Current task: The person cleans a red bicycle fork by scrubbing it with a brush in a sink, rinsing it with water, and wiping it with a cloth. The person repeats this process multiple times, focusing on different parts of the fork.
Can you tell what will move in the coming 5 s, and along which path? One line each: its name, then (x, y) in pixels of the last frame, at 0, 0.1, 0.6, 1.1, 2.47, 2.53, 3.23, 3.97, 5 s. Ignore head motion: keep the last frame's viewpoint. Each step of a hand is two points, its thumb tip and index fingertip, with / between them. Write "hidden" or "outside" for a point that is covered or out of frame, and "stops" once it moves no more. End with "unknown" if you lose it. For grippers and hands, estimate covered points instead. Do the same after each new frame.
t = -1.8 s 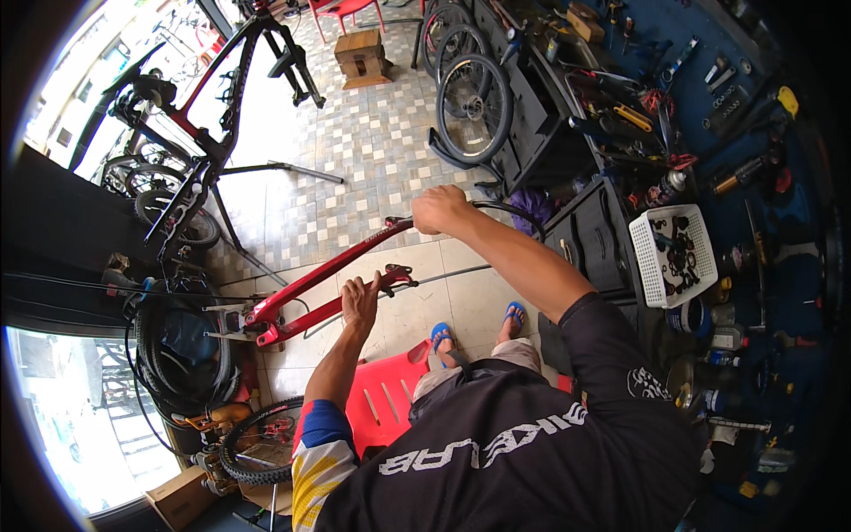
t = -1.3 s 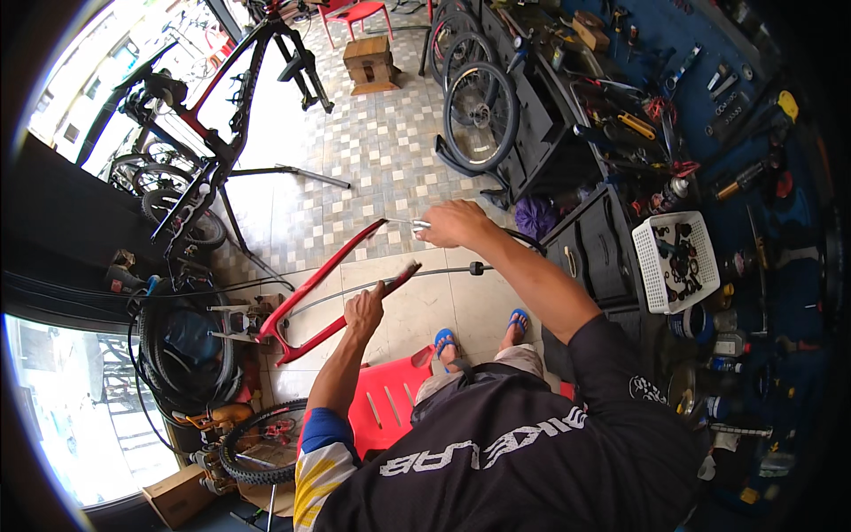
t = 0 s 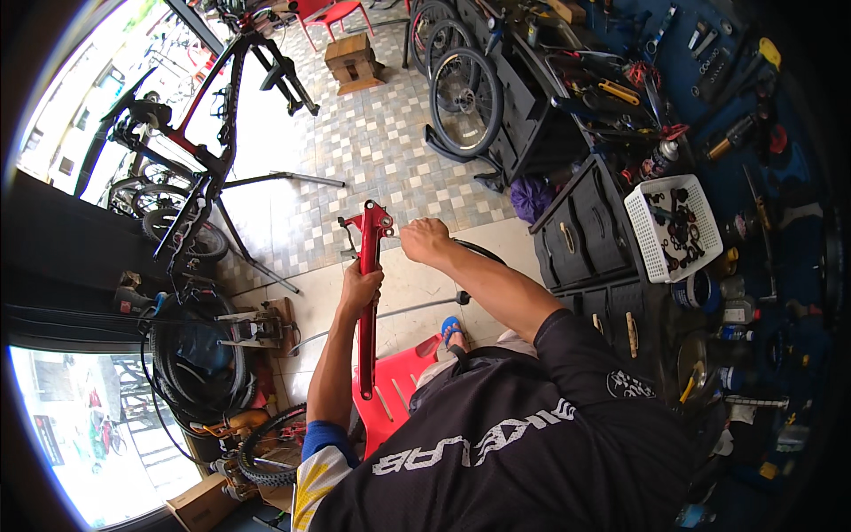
red bicycle fork: (368, 293) (368, 293) (368, 292) (369, 290) (372, 293) (372, 293) (342, 303) (372, 325) (415, 288)
metal air blow gun with hose: (404, 238) (403, 234) (401, 229) (402, 227) (405, 225) (405, 225) (436, 222) (406, 243) (608, 301)
right hand: (411, 239)/(413, 243) (410, 237)/(412, 242) (411, 231)/(411, 235) (414, 231)/(415, 234) (414, 229)/(416, 234) (414, 230)/(416, 234) (444, 231)/(448, 221) (411, 248)/(419, 247) (597, 303)/(601, 303)

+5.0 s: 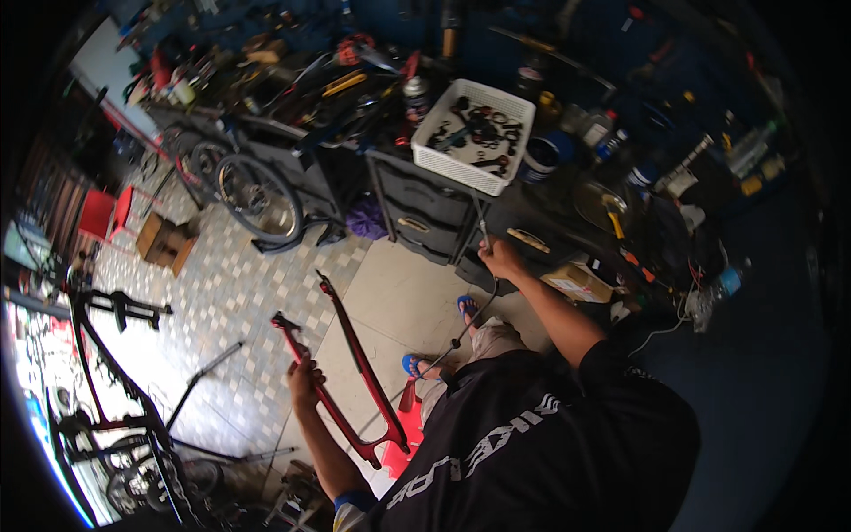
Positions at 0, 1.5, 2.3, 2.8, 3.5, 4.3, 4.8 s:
red bicycle fork: (343, 379) (618, 283) (567, 361) (560, 371) (535, 396) (531, 379) (506, 362)
metal air blow gun with hose: (485, 239) hidden hidden hidden hidden (711, 318) (711, 318)
dark grey cloth: hidden (620, 182) (527, 251) (540, 234) (537, 244) (555, 220) (508, 257)
left hand: (304, 353)/(308, 353) (622, 297)/(611, 308) (592, 385)/(570, 393) (567, 422)/(564, 396) (522, 420)/(534, 409) (527, 387)/(537, 383) (544, 339)/(523, 344)
right hand: (478, 250)/(481, 246) (626, 190)/(616, 174) (536, 254)/(518, 231) (550, 197)/(532, 200) (547, 191)/(533, 222) (585, 169)/(556, 177) (514, 199)/(491, 238)

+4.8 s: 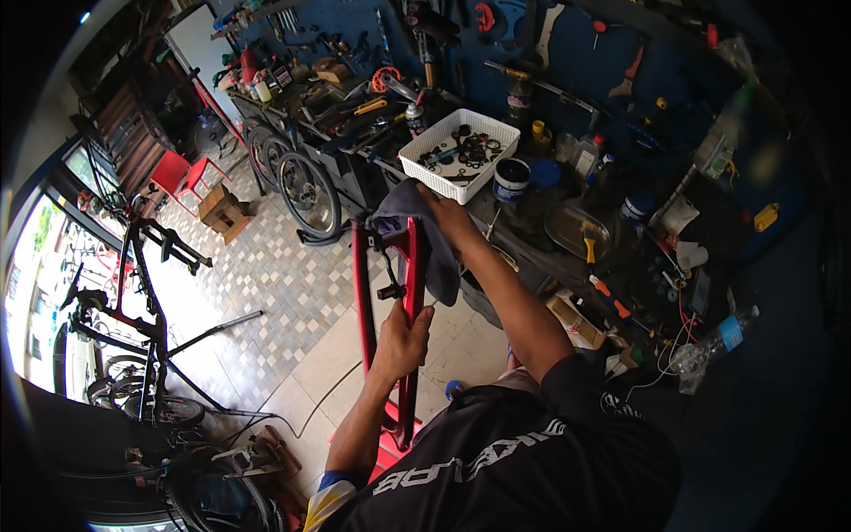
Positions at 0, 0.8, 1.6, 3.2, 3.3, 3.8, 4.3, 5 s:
red bicycle fork: (392, 319) (377, 327) (377, 330) (407, 332) (406, 330) (398, 310) (362, 325) (371, 333)
dark grey cloth: (423, 237) (442, 254) (415, 265) (436, 250) (444, 237) (461, 237) (443, 297) (442, 276)
left hand: (430, 309)/(420, 314) (421, 304)/(405, 294) (414, 299)/(403, 291) (442, 336)/(434, 326) (439, 339)/(431, 329) (434, 318)/(425, 307) (419, 314)/(410, 298) (431, 326)/(418, 304)
right hand: (424, 186)/(417, 222) (431, 219)/(436, 219) (398, 270)/(410, 247) (422, 217)/(425, 228) (454, 180)/(438, 203) (471, 260)/(461, 237) (448, 287)/(429, 270) (436, 264)/(443, 242)

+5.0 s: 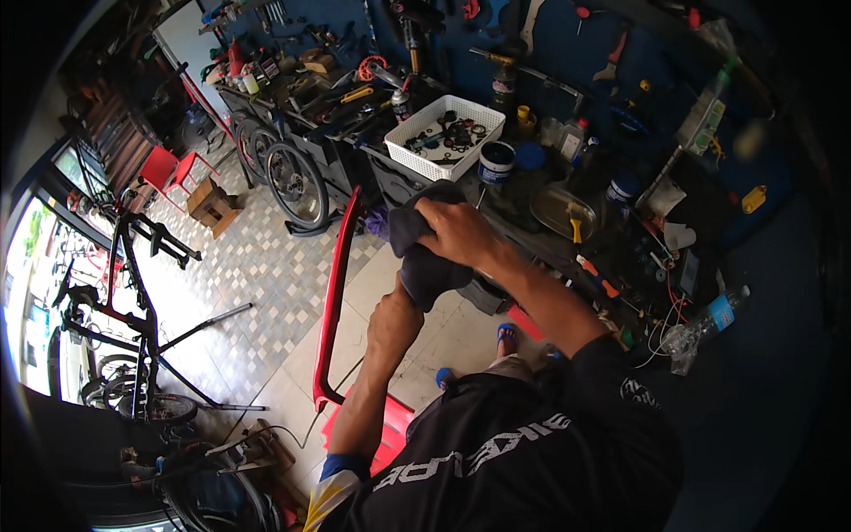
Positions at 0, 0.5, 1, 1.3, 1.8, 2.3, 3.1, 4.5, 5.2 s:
red bicycle fork: (356, 309) (365, 294) (404, 304) (385, 288) (397, 299) (388, 334) (401, 326) (485, 50) (407, 137)
dark grey cloth: (425, 246) (527, 184) (422, 207) (440, 227) (422, 262) (390, 282) (447, 237) (600, 267) (600, 267)
left hand: (416, 299)/(403, 278) (401, 293)/(390, 283) (431, 293)/(424, 289) (413, 300)/(404, 295) (416, 317)/(411, 311) (400, 338)/(394, 332) (421, 329)/(419, 321) (540, 62)/(526, 64) (465, 146)/(443, 135)
right hand: (419, 235)/(426, 212) (554, 168)/(522, 160) (431, 203)/(433, 193) (459, 189)/(430, 192) (416, 246)/(428, 202) (401, 271)/(397, 231) (458, 216)/(455, 200) (555, 229)/(553, 196) (566, 227)/(560, 210)

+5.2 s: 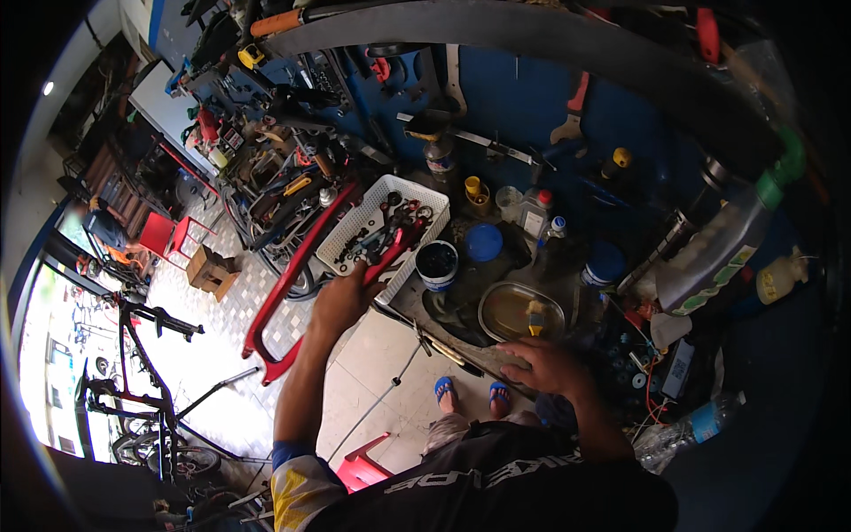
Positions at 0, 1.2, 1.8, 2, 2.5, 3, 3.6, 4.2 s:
red bicycle fork: (326, 277) (363, 261) stops
yellow-handled brush: (535, 322) (535, 322) (533, 329) (540, 319) (544, 325) (546, 309) (558, 316) (549, 316)
left hand: (383, 285)/(362, 270) (450, 282)/(453, 269) (478, 302)/(476, 297) (480, 299)/(479, 299) (500, 308)/(503, 302) (506, 310)/(505, 294) (502, 308)/(504, 302) (503, 314)/(506, 311)
right hand: (505, 372)/(503, 345) (550, 343)/(540, 331) (540, 339)/(528, 329) (541, 328)/(535, 314) (542, 325)/(549, 316) (533, 303)/(533, 309) (544, 314)/(545, 307) (530, 310)/(529, 309)

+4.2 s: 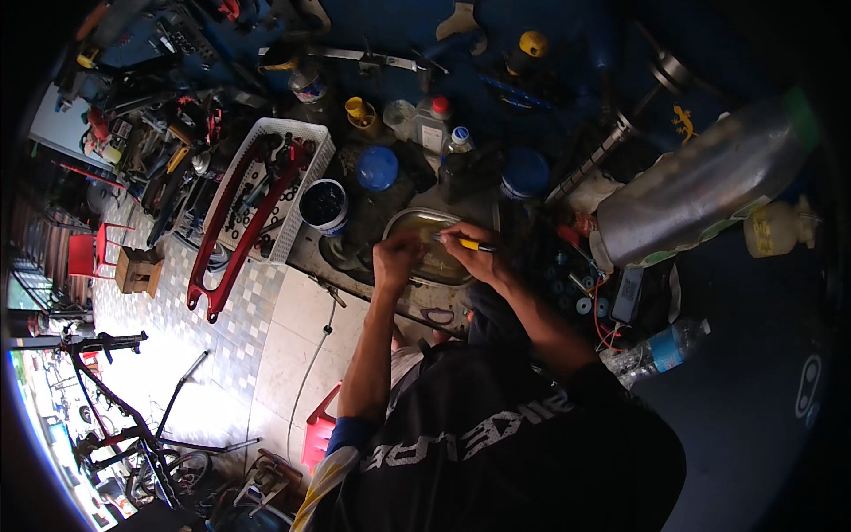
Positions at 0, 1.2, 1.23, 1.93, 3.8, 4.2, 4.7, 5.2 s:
yellow-handled brush: (465, 243) (459, 244) (458, 247) (482, 241) (476, 235) (459, 234) (474, 234) (464, 236)
left hand: (414, 246)/(417, 241) (407, 244)/(405, 229) (409, 245)/(406, 229) (402, 246)/(401, 245) (424, 239)/(426, 230) (414, 240)/(416, 229) (410, 238)/(418, 233) (415, 240)/(412, 229)
right hand: (441, 240)/(440, 238) (436, 240)/(442, 243) (436, 241)/(442, 245) (466, 238)/(473, 238) (457, 234)/(464, 232) (440, 230)/(445, 234) (460, 232)/(465, 231) (440, 231)/(446, 237)

